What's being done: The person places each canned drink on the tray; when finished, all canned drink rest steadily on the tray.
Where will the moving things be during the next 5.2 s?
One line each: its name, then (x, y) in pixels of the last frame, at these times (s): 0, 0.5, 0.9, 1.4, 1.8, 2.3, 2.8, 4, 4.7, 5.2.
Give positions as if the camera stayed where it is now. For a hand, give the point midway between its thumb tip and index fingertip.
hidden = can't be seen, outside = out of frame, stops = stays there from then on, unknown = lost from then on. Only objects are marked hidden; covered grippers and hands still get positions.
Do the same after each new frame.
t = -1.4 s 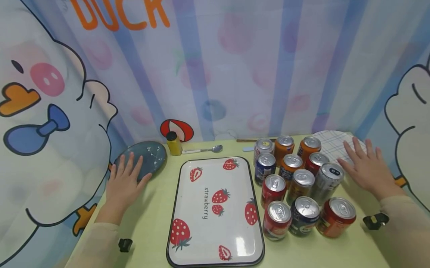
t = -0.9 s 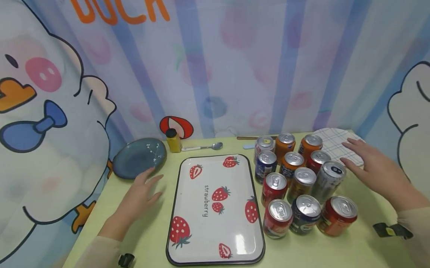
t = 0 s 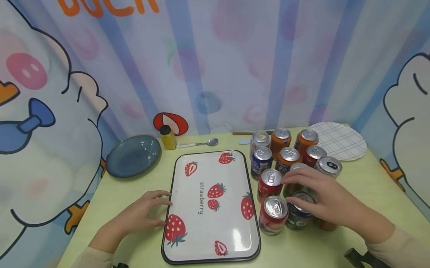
red and white Coca-Cola can: (273, 215) (273, 215) (273, 215) (262, 205) (237, 189) (207, 169) (193, 153) (193, 159) stops
right hand: (279, 189) (267, 204) (268, 207) (260, 197) (233, 181) (204, 162) (193, 148) (200, 158) (239, 188) (277, 198)

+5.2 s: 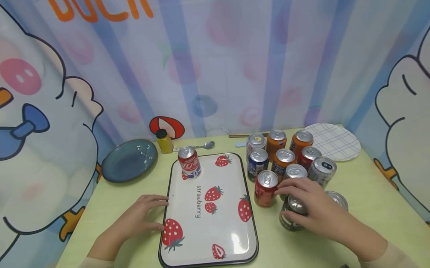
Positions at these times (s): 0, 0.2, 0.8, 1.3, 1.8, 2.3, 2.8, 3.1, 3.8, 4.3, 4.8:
dark blue Pepsi can: (293, 213) (293, 213) (297, 213) (270, 213) (230, 202) (215, 177) (210, 161) stops
right hand: (273, 199) (285, 199) (290, 204) (265, 202) (227, 193) (213, 168) (208, 153) (207, 151) (211, 162) (246, 182) (293, 197)

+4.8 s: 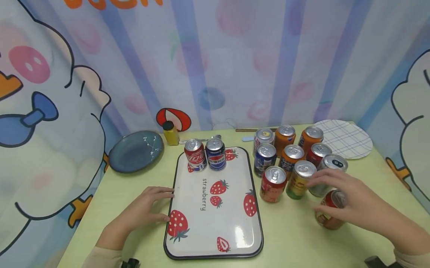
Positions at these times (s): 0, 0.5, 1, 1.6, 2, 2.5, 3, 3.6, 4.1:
red can with yellow label: (332, 210) (332, 210) (334, 211) (279, 210) (246, 186) (237, 160) (235, 154) stops
right hand: (301, 194) (325, 200) (324, 202) (275, 201) (245, 177) (234, 152) (233, 146) (232, 144) (246, 153)

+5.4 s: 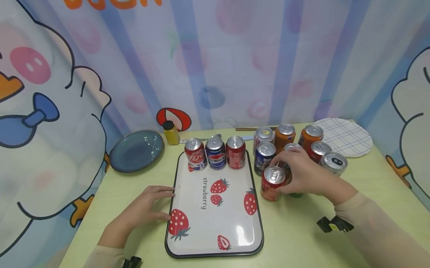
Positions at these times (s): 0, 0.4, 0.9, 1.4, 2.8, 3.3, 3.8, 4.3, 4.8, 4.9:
red cola can: (272, 184) (258, 179) (216, 174) (196, 172) stops
slim yellow and green can: (295, 194) (295, 194) (295, 194) (295, 194) (295, 194) (295, 194) (295, 194) (299, 179) (258, 178) (249, 178)
right hand: (269, 175) (255, 172) (216, 166) (196, 165) (249, 170) (285, 167) (294, 167) (292, 169) (255, 168) (247, 168)

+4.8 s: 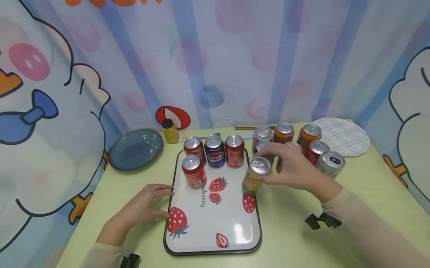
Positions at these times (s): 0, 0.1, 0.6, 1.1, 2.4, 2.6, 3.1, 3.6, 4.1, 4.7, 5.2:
slim yellow and green can: (256, 175) (248, 175) (223, 170) (218, 167) stops
tall silver can: (329, 165) (329, 165) (329, 165) (329, 165) (329, 165) (329, 165) (325, 172) (291, 172) (246, 166) (238, 164) (238, 163)
right hand: (254, 166) (245, 166) (219, 160) (212, 157) (310, 158) (315, 159) (320, 161) (288, 161) (244, 155) (234, 152) (246, 151)

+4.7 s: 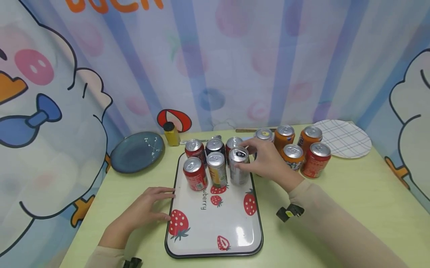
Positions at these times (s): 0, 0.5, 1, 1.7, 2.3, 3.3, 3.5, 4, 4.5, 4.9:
blue and white can: (264, 159) (264, 159) (264, 159) (264, 161) (264, 175) (202, 196) (197, 196) stops
right hand: (235, 155) (247, 153) (262, 150) (261, 153) (261, 168) (201, 187) (196, 187) (206, 189) (254, 172) (281, 154)

